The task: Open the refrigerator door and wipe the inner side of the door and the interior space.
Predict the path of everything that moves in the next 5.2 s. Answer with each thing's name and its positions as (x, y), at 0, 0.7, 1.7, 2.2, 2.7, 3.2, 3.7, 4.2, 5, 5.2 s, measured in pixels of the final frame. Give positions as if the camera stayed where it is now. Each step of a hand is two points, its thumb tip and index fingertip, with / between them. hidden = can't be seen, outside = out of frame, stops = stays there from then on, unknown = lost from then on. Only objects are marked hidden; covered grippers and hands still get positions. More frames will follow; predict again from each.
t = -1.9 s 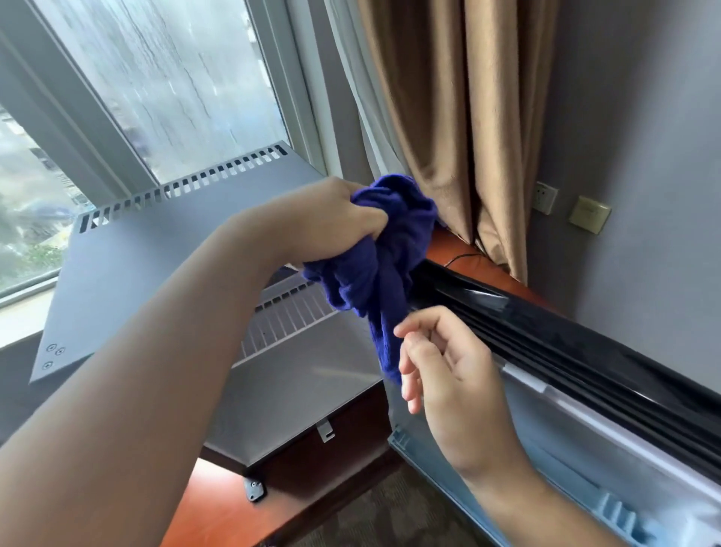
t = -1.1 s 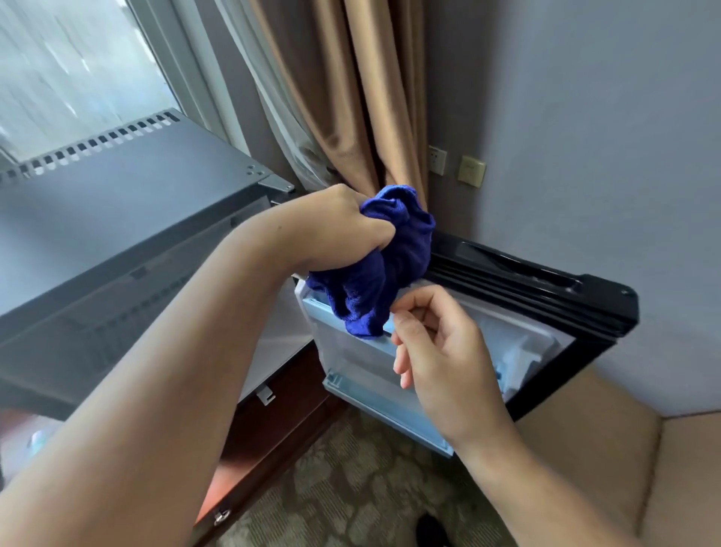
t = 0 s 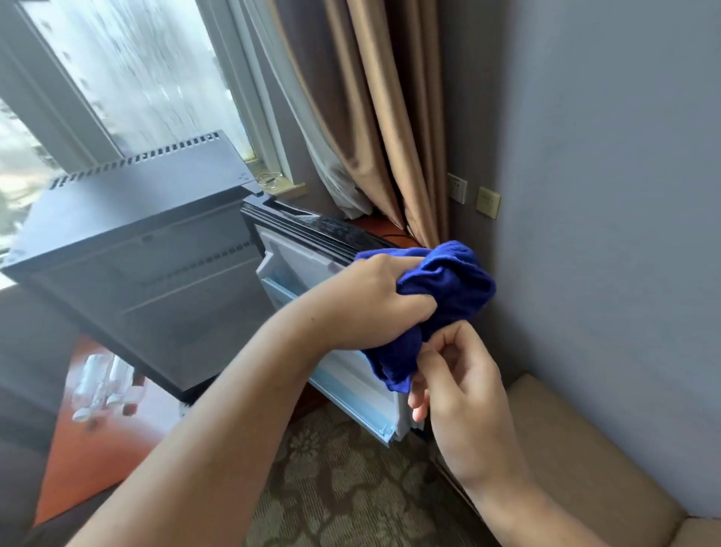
blue cleaning cloth: (434, 295) (252, 297) (169, 336) (147, 329) (116, 328) (95, 307) (50, 289) (100, 320) (163, 352) (173, 364)
left hand: (422, 303)/(438, 306) (237, 314)/(238, 312) (155, 339)/(161, 325) (131, 350)/(135, 334) (98, 354)/(93, 348) (77, 351)/(70, 348) (37, 320)/(32, 316) (86, 355)/(78, 346) (142, 371)/(150, 371) (154, 379)/(161, 379)
right hand: (420, 348)/(425, 368) (247, 329)/(251, 338) (169, 337)/(177, 329) (147, 326)/(144, 321) (113, 331)/(118, 320) (75, 323)/(104, 307) (44, 287)/(66, 274) (83, 333)/(107, 314) (153, 372)/(151, 358) (168, 381)/(168, 363)

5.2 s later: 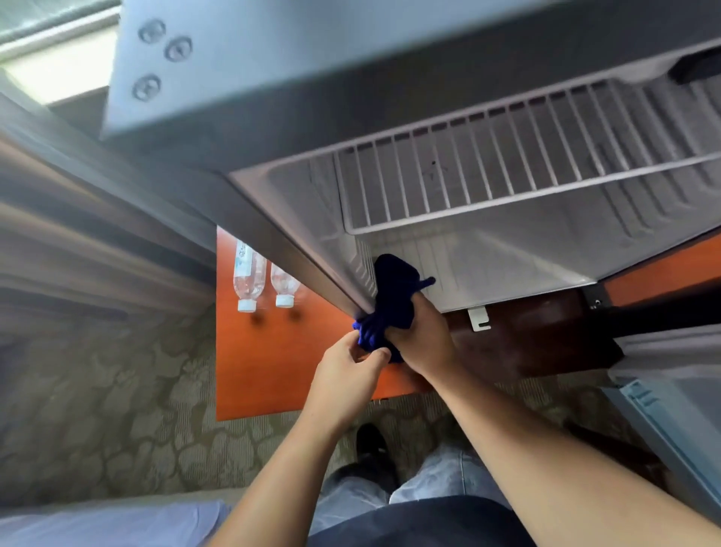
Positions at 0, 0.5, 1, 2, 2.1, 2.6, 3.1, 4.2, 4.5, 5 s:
blue cleaning cloth: (391, 302) (504, 276) (451, 271) (547, 236) (550, 240) (559, 244) (553, 250) (540, 227) (546, 254) (482, 248)
left hand: (387, 351)/(392, 345) (438, 359)/(425, 330) (419, 351)/(407, 305) (539, 295)/(527, 231) (525, 282)/(531, 228) (563, 298)/(546, 233) (546, 273)/(559, 240) (559, 257)/(548, 205) (551, 278)/(563, 244) (488, 248)/(479, 215)
right hand: (383, 328)/(384, 300) (501, 288)/(512, 282) (451, 284)/(453, 281) (547, 266)/(563, 225) (549, 270)/(561, 231) (570, 275)/(594, 243) (582, 300)/(594, 263) (583, 282)/(584, 264) (579, 282)/(585, 265) (575, 292)/(578, 274)

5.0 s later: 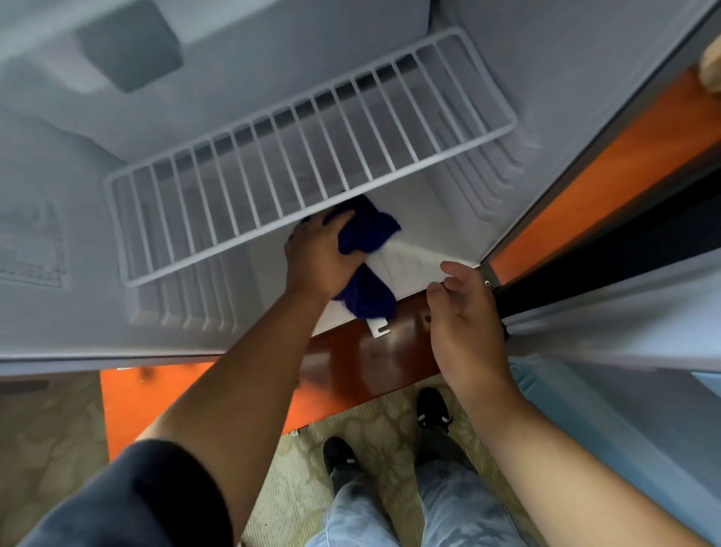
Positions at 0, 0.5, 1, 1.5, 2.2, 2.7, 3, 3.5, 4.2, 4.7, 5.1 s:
blue cleaning cloth: (360, 248) (411, 214) (405, 334) (319, 245) (381, 286) (334, 235) (419, 242) (280, 210) (399, 133) (433, 291) (302, 400)
left hand: (364, 248)/(353, 214) (432, 221)/(425, 179) (412, 360)/(428, 321) (320, 255)/(294, 219) (362, 303)/(362, 257) (339, 235)/(329, 224) (418, 260)/(418, 223) (271, 217)/(283, 209) (409, 148)/(402, 131) (435, 298)/(439, 274) (283, 392)/(286, 374)
right hand: (438, 284)/(441, 264) (440, 311)/(444, 285) (437, 314)/(434, 290) (444, 311)/(437, 289) (407, 309)/(414, 287) (432, 308)/(431, 286) (437, 302)/(436, 282) (395, 295)/(390, 278) (444, 286)/(441, 269) (445, 288)/(450, 281) (290, 391)/(311, 356)

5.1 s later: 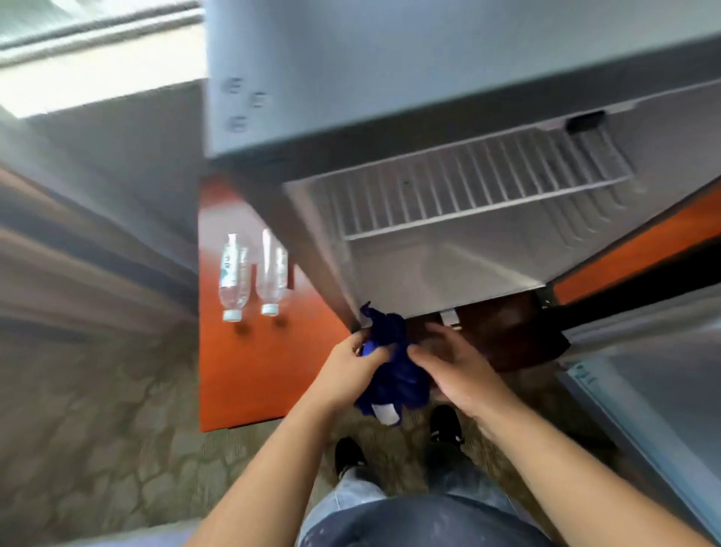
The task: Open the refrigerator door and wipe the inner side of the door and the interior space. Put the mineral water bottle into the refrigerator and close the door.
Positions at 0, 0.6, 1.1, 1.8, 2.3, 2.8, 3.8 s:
blue cleaning cloth: (391, 367) (284, 337) (271, 349) stops
clear water bottle with white cap: (233, 277) (233, 277) (233, 277) (172, 280) (242, 360) (427, 338) (445, 206)
clear water bottle with white cap: (272, 271) (272, 271) (272, 271) (209, 291) (281, 360) (478, 335) (494, 217)
left hand: (391, 351)/(392, 338) (260, 365)/(257, 334) (236, 322)/(241, 301) (188, 317)/(177, 291) (243, 349)/(243, 327) (446, 336)/(443, 304) (454, 231)/(438, 206)
right hand: (404, 348)/(416, 326) (273, 368)/(281, 348) (251, 311)/(248, 292) (216, 315)/(212, 287) (293, 361)/(288, 327) (475, 328)/(482, 289) (478, 235)/(499, 215)

